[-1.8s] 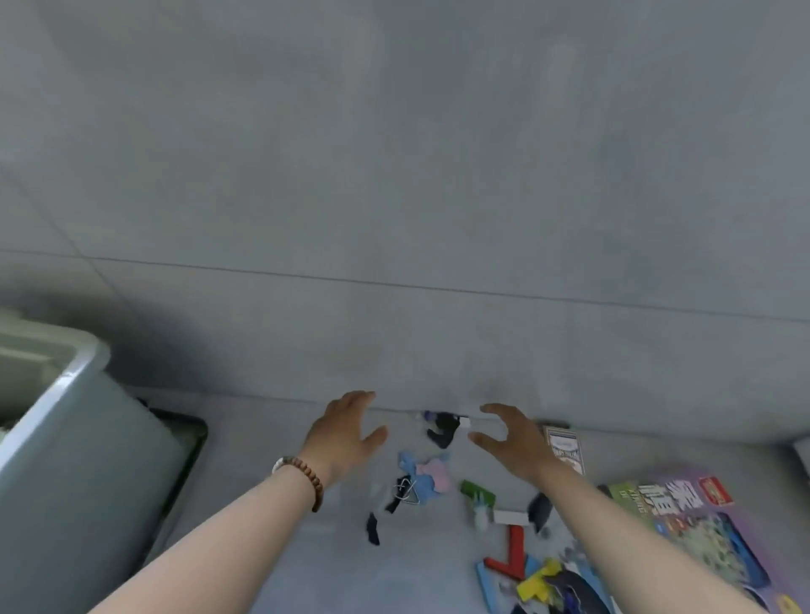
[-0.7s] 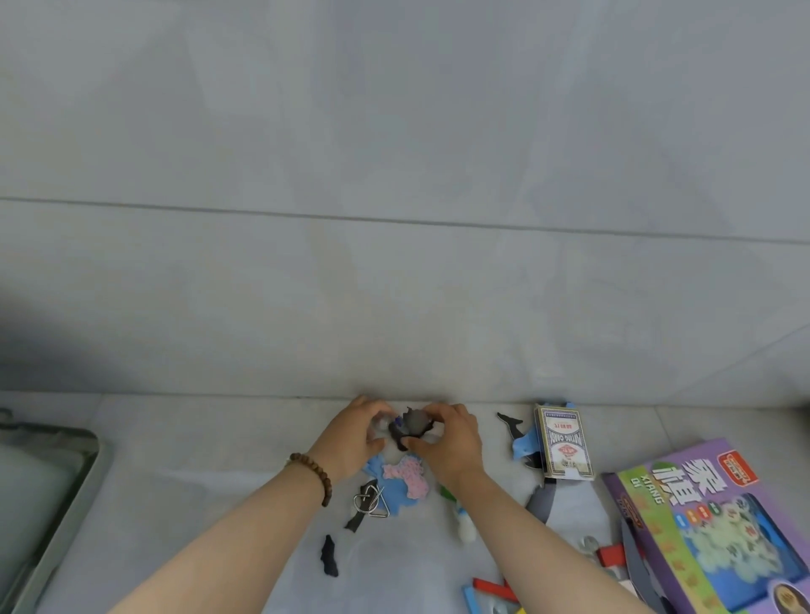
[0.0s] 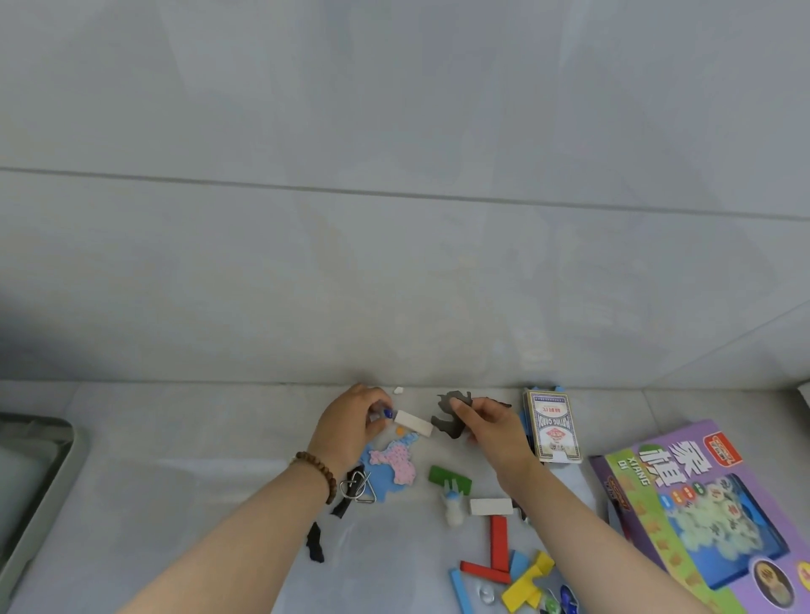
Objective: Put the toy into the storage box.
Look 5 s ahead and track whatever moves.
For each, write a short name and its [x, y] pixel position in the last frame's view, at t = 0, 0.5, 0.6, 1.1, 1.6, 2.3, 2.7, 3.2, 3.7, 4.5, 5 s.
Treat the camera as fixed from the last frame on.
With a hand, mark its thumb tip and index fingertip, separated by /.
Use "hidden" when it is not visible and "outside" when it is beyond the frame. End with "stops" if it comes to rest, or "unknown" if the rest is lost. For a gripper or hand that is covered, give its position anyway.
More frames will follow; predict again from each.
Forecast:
dark animal figurine: [452, 413] [418, 406] [390, 425] [343, 450] [401, 457] [379, 488] [358, 495] [240, 440] hidden hidden hidden
white wooden block: [413, 423] [416, 428] [417, 429] [419, 432] [407, 487] [396, 533] [367, 538] [129, 534] hidden hidden hidden
green block: [449, 480] [449, 480] [449, 480] [449, 480] [449, 480] [445, 481] [444, 483] [384, 393] hidden hidden hidden
small white rabbit figurine: [453, 505] [453, 505] [453, 505] [453, 505] [453, 505] [439, 493] [334, 519] [32, 596] hidden hidden hidden
left hand: [386, 417]/[393, 406] [375, 387]/[409, 403] [375, 384]/[411, 408] [339, 408]/[363, 421] [402, 431]/[411, 438] [380, 461]/[388, 466] [360, 466]/[367, 474] [234, 408]/[245, 426] unknown
right hand: [453, 400]/[454, 412] [417, 392]/[418, 404] [414, 386]/[414, 395] [415, 429]/[423, 425] [461, 456]/[471, 445] [428, 493]/[442, 466] [430, 492]/[443, 466] [370, 408]/[366, 411] unknown

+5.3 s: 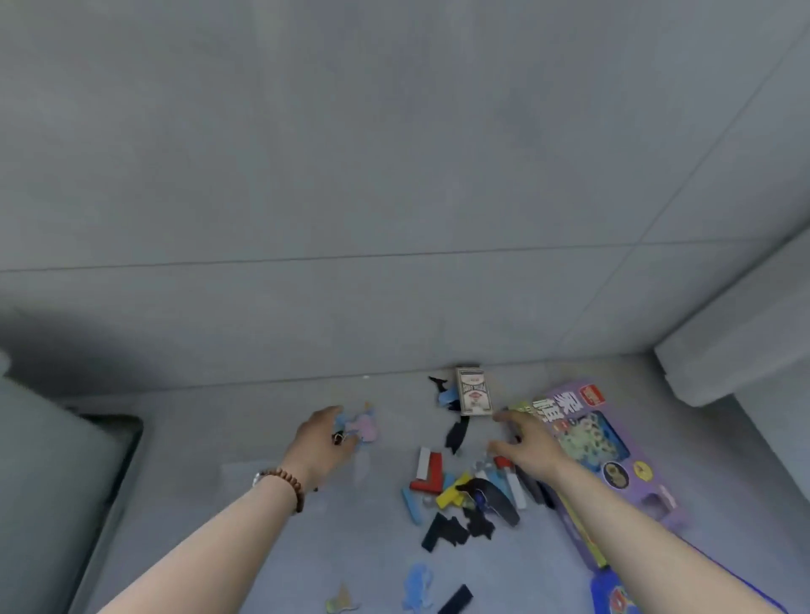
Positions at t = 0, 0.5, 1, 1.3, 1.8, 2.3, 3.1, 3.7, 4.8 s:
red block: [435, 468] [435, 468] [435, 468] [435, 468] [435, 468] [435, 468] [430, 458] [426, 451] [514, 500]
white wooden block: [423, 463] [423, 463] [423, 463] [423, 463] [423, 463] [423, 463] [419, 457] [416, 453] [524, 503]
gray flat sea animal piece: [499, 500] [499, 500] [499, 500] [499, 500] [499, 500] [499, 500] [499, 500] [499, 500] [481, 491]
left hand: [360, 435]/[343, 412] [410, 460]/[401, 436] [409, 450]/[409, 440] [410, 453]/[421, 453] [415, 446]/[424, 451] [387, 448]/[395, 463] [400, 446]/[420, 456] [363, 448]/[373, 466] [403, 478]/[411, 498]
right hand: [487, 447]/[493, 421] [478, 460]/[479, 438] [478, 463]/[472, 456] [480, 461]/[474, 455] [459, 447]/[459, 440] [438, 456]/[446, 435] [417, 445]/[416, 438] [412, 453]/[435, 449] [484, 501]/[487, 502]

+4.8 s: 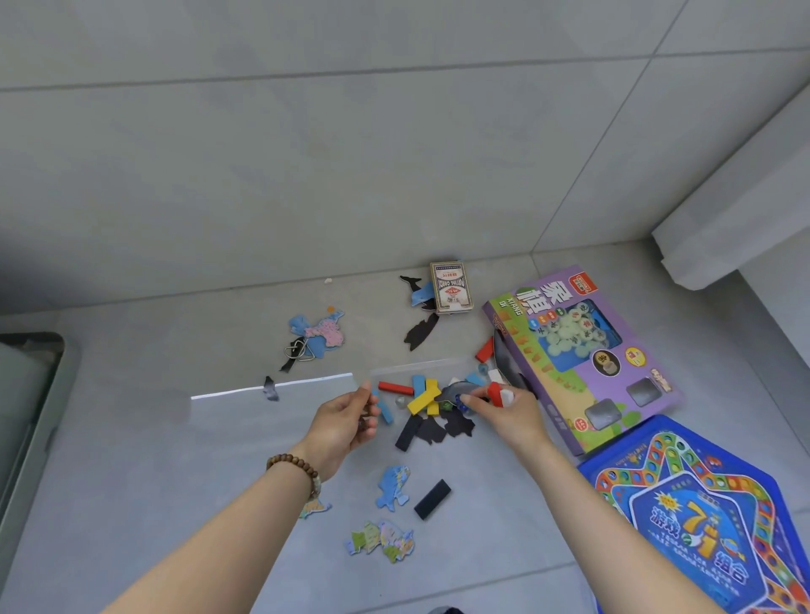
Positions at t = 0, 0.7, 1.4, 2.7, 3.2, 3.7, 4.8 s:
red block: [495, 394] [500, 386] [453, 387] outside hidden hidden hidden
white wooden block: [506, 396] [510, 386] [461, 390] outside hidden hidden hidden
gray flat sea animal piece: [461, 391] [464, 390] [430, 386] outside outside hidden hidden
bunch of white and blue blocks: hidden hidden hidden hidden hidden [376, 454] [437, 402]
left hand: [370, 378]/[379, 398] [384, 384]/[396, 401] [383, 407]/[400, 406] outside outside outside [367, 413]/[368, 405]
right hand: [463, 398]/[466, 399] [466, 397]/[495, 378] [422, 402]/[456, 384] outside outside [294, 327]/[311, 276] [422, 408]/[445, 377]

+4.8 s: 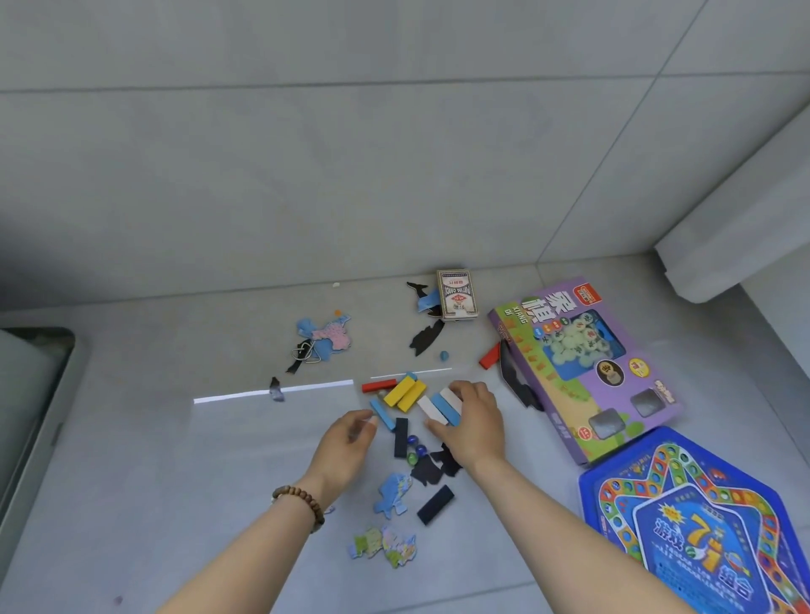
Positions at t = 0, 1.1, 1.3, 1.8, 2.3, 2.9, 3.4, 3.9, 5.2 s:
bunch of white and blue blocks: [442, 406] [323, 420] [325, 425] [312, 419] outside outside hidden hidden hidden
bunch of yellow blocks: [405, 394] [400, 402] [400, 402] [410, 392] [49, 248] outside hidden hidden hidden
light blue block: [382, 413] [385, 416] [384, 415] [395, 392] [267, 214] [56, 343] [56, 343] [56, 343] [193, 323]
left hand: [373, 415]/[373, 408] [321, 384]/[341, 398] [323, 391]/[342, 404] [329, 397]/[332, 405] outside outside outside [35, 330]/[19, 322] [203, 328]/[188, 327]
right hand: [427, 412]/[450, 382] [381, 411]/[396, 381] [381, 411]/[394, 376] [384, 400]/[401, 376] outside outside outside [198, 298]/[206, 282] [227, 351]/[238, 314]

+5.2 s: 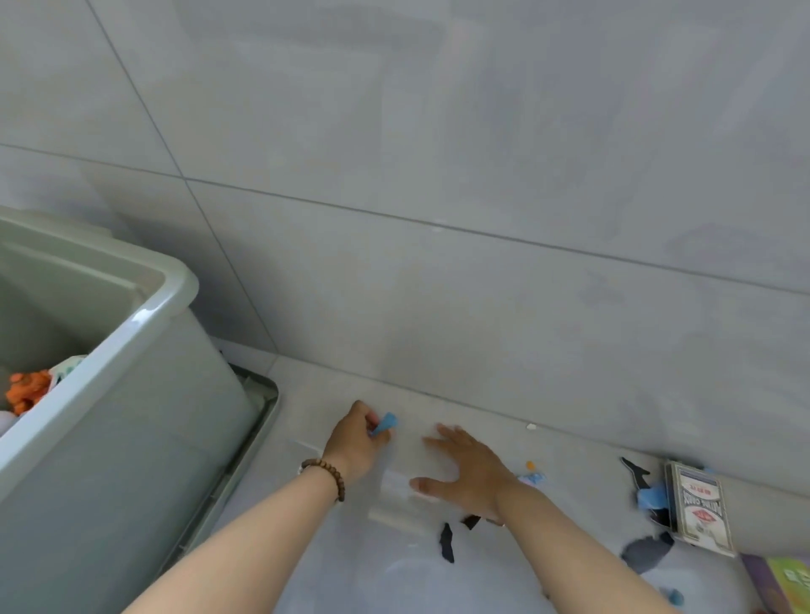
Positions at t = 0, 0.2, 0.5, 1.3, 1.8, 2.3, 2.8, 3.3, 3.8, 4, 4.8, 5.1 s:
light blue block: [383, 424] [392, 434] [404, 478] [421, 530] [442, 537] [439, 491] outside hidden hidden hidden hidden hidden
pink and blue puzzle pieces with binder clip: [499, 490] [499, 490] [486, 504] [503, 542] [522, 547] [542, 521] [71, 364] outside hidden hidden hidden hidden
small black flat piece: [447, 542] [447, 542] [447, 542] [447, 542] [459, 538] [455, 488] outside hidden hidden hidden hidden hidden
left hand: [387, 428]/[377, 425] [399, 436]/[400, 429] [413, 482]/[412, 480] [447, 550]/[429, 529] [458, 547]/[449, 533] [452, 502]/[455, 492] outside outside [171, 402]/[176, 340] [351, 452]/[332, 402] [483, 534]/[469, 505] [484, 543]/[482, 533]
right hand: [415, 478]/[426, 427] [472, 497]/[495, 433] [465, 533]/[483, 465] [492, 545]/[507, 515] [512, 538]/[525, 552] [539, 496]/[558, 530] outside/[43, 335] outside [457, 462]/[473, 411] [550, 531]/[557, 483] [564, 612]/[570, 593] outside/[569, 597]

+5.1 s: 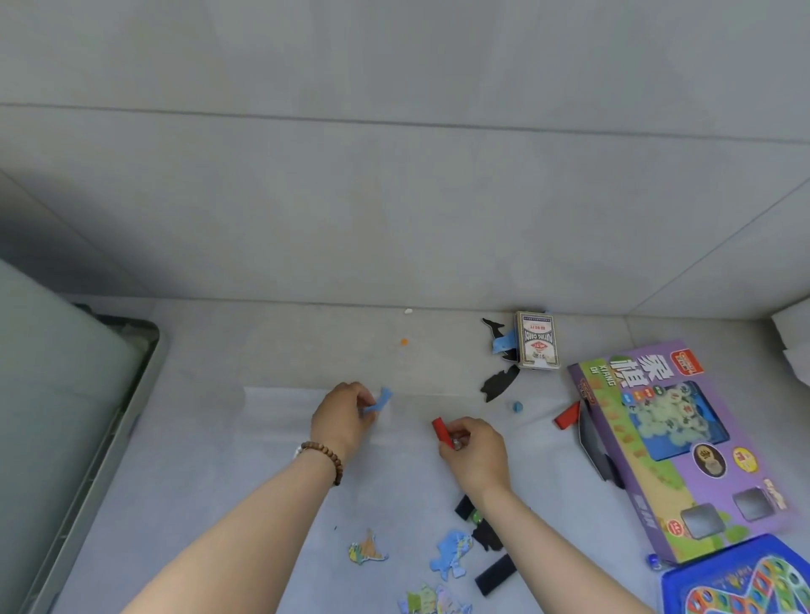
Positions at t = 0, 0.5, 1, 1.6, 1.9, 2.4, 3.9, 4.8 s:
narrow blue puzzle piece: [378, 401] [422, 401] [410, 406] [398, 482] [384, 512] [402, 503] hidden hidden
red block: [443, 432] [446, 375] [404, 404] [390, 484] [377, 515] [396, 506] [435, 471] [436, 490]
bunch of glass marbles: [484, 507] [484, 507] [484, 507] [486, 510] [484, 511] [536, 492] hidden hidden
black block: [466, 508] [466, 508] [466, 508] [466, 508] [466, 508] [466, 508] [463, 483] [465, 485]
left hand: [372, 409]/[370, 402] [412, 376]/[439, 388] [400, 371]/[420, 393] [391, 438]/[412, 462] [377, 466]/[398, 490] [401, 455]/[416, 478] [478, 484]/[449, 462] [467, 477]/[465, 497]
right hand: [445, 444]/[441, 429] [439, 387]/[444, 373] [507, 415]/[502, 409] [479, 523]/[492, 503] [473, 518]/[476, 501] [537, 476]/[527, 477] [561, 514]/[567, 545] [490, 484]/[471, 491]

